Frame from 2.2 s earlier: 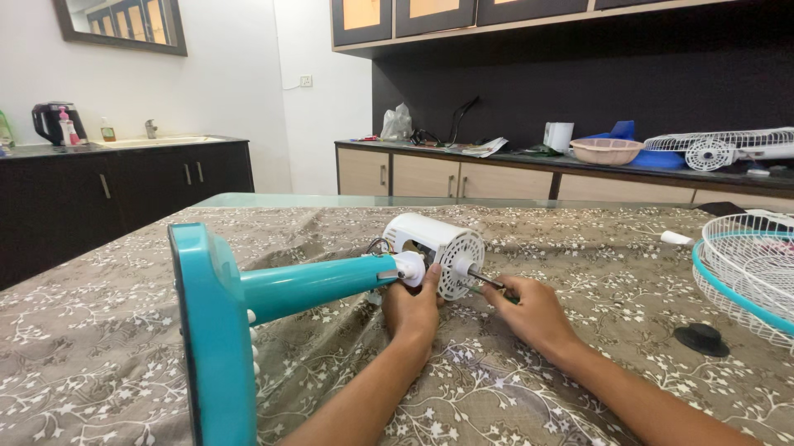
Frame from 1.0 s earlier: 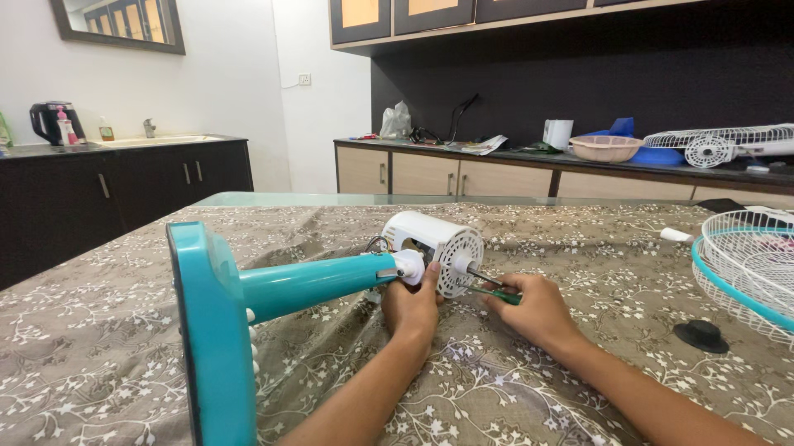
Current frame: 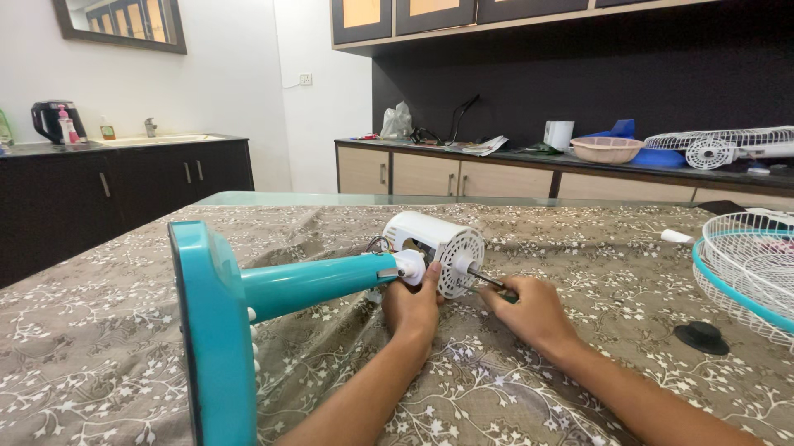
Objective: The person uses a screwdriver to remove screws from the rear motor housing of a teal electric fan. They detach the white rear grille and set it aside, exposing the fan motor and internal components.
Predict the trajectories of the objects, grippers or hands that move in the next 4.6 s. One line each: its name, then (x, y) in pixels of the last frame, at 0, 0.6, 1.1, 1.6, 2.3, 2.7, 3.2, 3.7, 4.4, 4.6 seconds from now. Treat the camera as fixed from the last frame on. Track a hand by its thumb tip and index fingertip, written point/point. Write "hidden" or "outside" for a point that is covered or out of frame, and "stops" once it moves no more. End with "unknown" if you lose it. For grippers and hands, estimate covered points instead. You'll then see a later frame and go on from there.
green-handled screwdriver: (504, 295) (501, 297) (505, 305) (492, 275) (495, 282) (590, 276) (644, 278) (618, 276) (527, 365) (527, 365)
right hand: (484, 291)/(493, 302) (491, 304)/(490, 292) (502, 316)/(512, 309) (465, 288)/(474, 280) (473, 300)/(480, 290) (579, 293)/(585, 297) (628, 299)/(638, 300) (590, 290)/(607, 298) (494, 334)/(501, 333) (498, 296)/(506, 290)

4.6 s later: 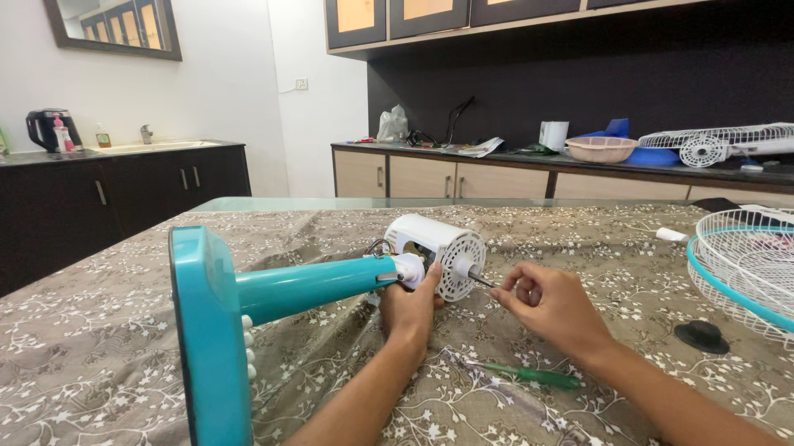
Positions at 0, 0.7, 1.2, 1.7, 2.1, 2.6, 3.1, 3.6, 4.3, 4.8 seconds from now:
teal table fan with white motor housing: (303, 286) (300, 289) (298, 285) (302, 286) (304, 279) (308, 259) stops
green-handled screwdriver: (528, 374) (528, 374) (528, 374) (528, 374) (528, 374) (528, 374) (528, 374) (539, 298) (508, 207) (496, 212)
left hand: (438, 268)/(419, 278) (435, 269)/(416, 277) (410, 254)/(417, 274) (391, 257)/(417, 271) (398, 256)/(421, 273) (437, 268)/(429, 276) (432, 275)/(424, 290) (432, 263)/(416, 266) (451, 284)/(418, 238) (441, 283)/(420, 237)
right hand: (496, 297)/(504, 292) (476, 313)/(466, 281) (454, 284)/(483, 218) (431, 272)/(476, 226) (436, 274)/(485, 231) (458, 279)/(497, 237) (531, 352)/(540, 348) (566, 291)/(562, 289) (527, 191)/(529, 188) (503, 197)/(503, 192)

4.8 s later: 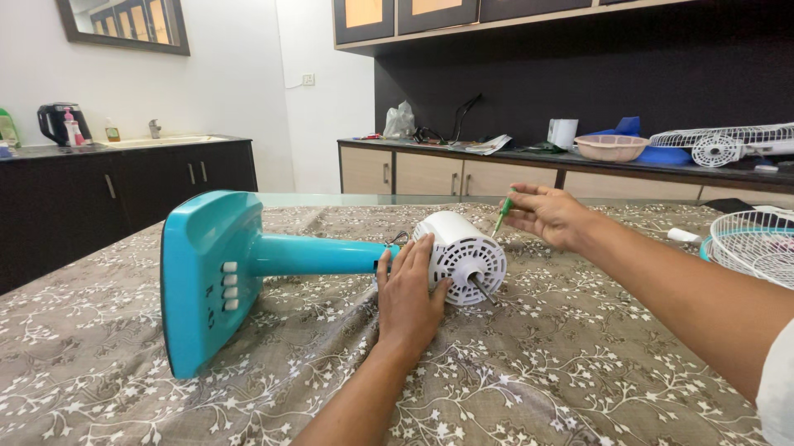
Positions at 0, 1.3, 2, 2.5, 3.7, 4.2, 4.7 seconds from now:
green-handled screwdriver: (505, 209) (499, 207) (508, 211) (508, 222) (552, 256) (520, 274) (521, 276)
left hand: (447, 281)/(427, 234) (445, 281)/(424, 232) (444, 282)/(423, 234) (451, 279)/(439, 240) (466, 288)/(444, 271) (417, 289)/(412, 255) (409, 284)/(419, 242)
right hand: (511, 194)/(511, 190) (491, 220)/(502, 190) (503, 222)/(517, 191) (503, 224)/(516, 210) (532, 268)/(531, 241) (499, 280)/(505, 270) (499, 280)/(501, 271)

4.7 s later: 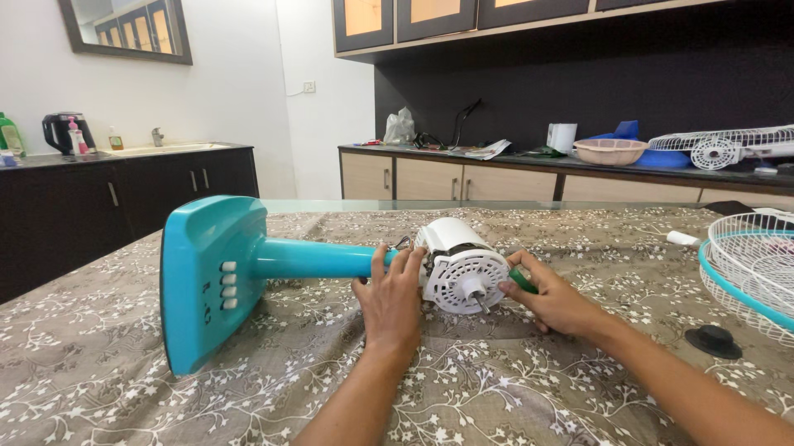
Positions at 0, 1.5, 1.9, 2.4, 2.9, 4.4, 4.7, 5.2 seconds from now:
teal table fan with white motor housing: (315, 260) (301, 251) stops
green-handled screwdriver: (521, 280) (526, 258) (529, 274) (526, 277) (503, 286) (504, 278) (505, 272) (505, 269)
round white perforated motor grille: (469, 282) (456, 249) stops
left hand: (409, 289)/(419, 247) (407, 275)/(409, 242) (392, 273)/(401, 243) (398, 271)/(403, 242) (404, 268)/(404, 241) (405, 274)/(409, 241) stops
right hand: (499, 284)/(501, 276) (550, 248)/(550, 251) (549, 274)/(536, 274) (539, 273)/(528, 282) (496, 295)/(489, 281) (509, 287)/(502, 270) (505, 278)/(497, 263) (505, 277)/(495, 262)

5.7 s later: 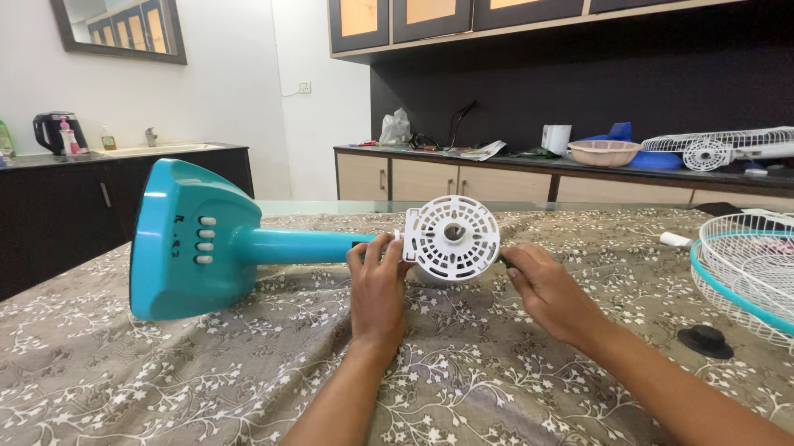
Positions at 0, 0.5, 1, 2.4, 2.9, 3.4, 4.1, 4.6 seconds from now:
green-handled screwdriver: (505, 260) (522, 279) (535, 278) (542, 300) (612, 266) (627, 241) (576, 263) (534, 303)
round white perforated motor grille: (454, 238) (458, 253) (460, 260) (471, 265) (545, 218) (614, 236) (654, 283) (654, 283)
left hand: (407, 264)/(403, 242) (402, 267)/(407, 244) (408, 270)/(411, 255) (414, 275)/(418, 255) stops
right hand: (510, 270)/(501, 256) (529, 283)/(521, 283) (509, 271)/(500, 266) (509, 276)/(502, 265) (587, 224)/(573, 220) (618, 250)/(613, 231) (557, 284)/(559, 269) (530, 308)/(514, 294)

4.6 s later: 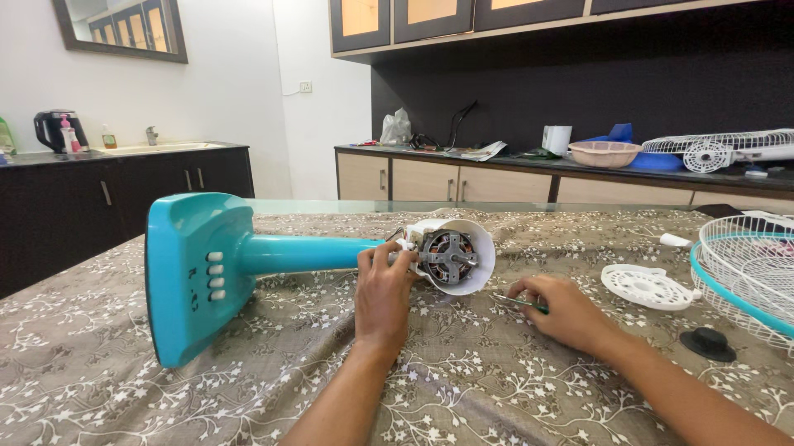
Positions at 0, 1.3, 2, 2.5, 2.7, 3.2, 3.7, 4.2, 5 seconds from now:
green-handled screwdriver: (531, 305) (588, 316) (588, 316) (572, 307) (573, 315) (555, 308) (565, 315) stops
left hand: (415, 276)/(416, 259) (416, 274)/(418, 258) (418, 292)/(423, 272) (355, 261)/(366, 280) (353, 260)/(362, 287) (353, 284)/(365, 279) (369, 281)/(382, 282) (344, 263)/(337, 260) (313, 247)/(327, 246)
right hand: (528, 310)/(512, 296) (469, 298)/(482, 242) (486, 296)/(476, 285) (569, 316)/(584, 305) (570, 316)/(584, 310) (559, 316)/(573, 306) (553, 315)/(564, 299) (505, 292)/(500, 265) (495, 286)/(490, 272)

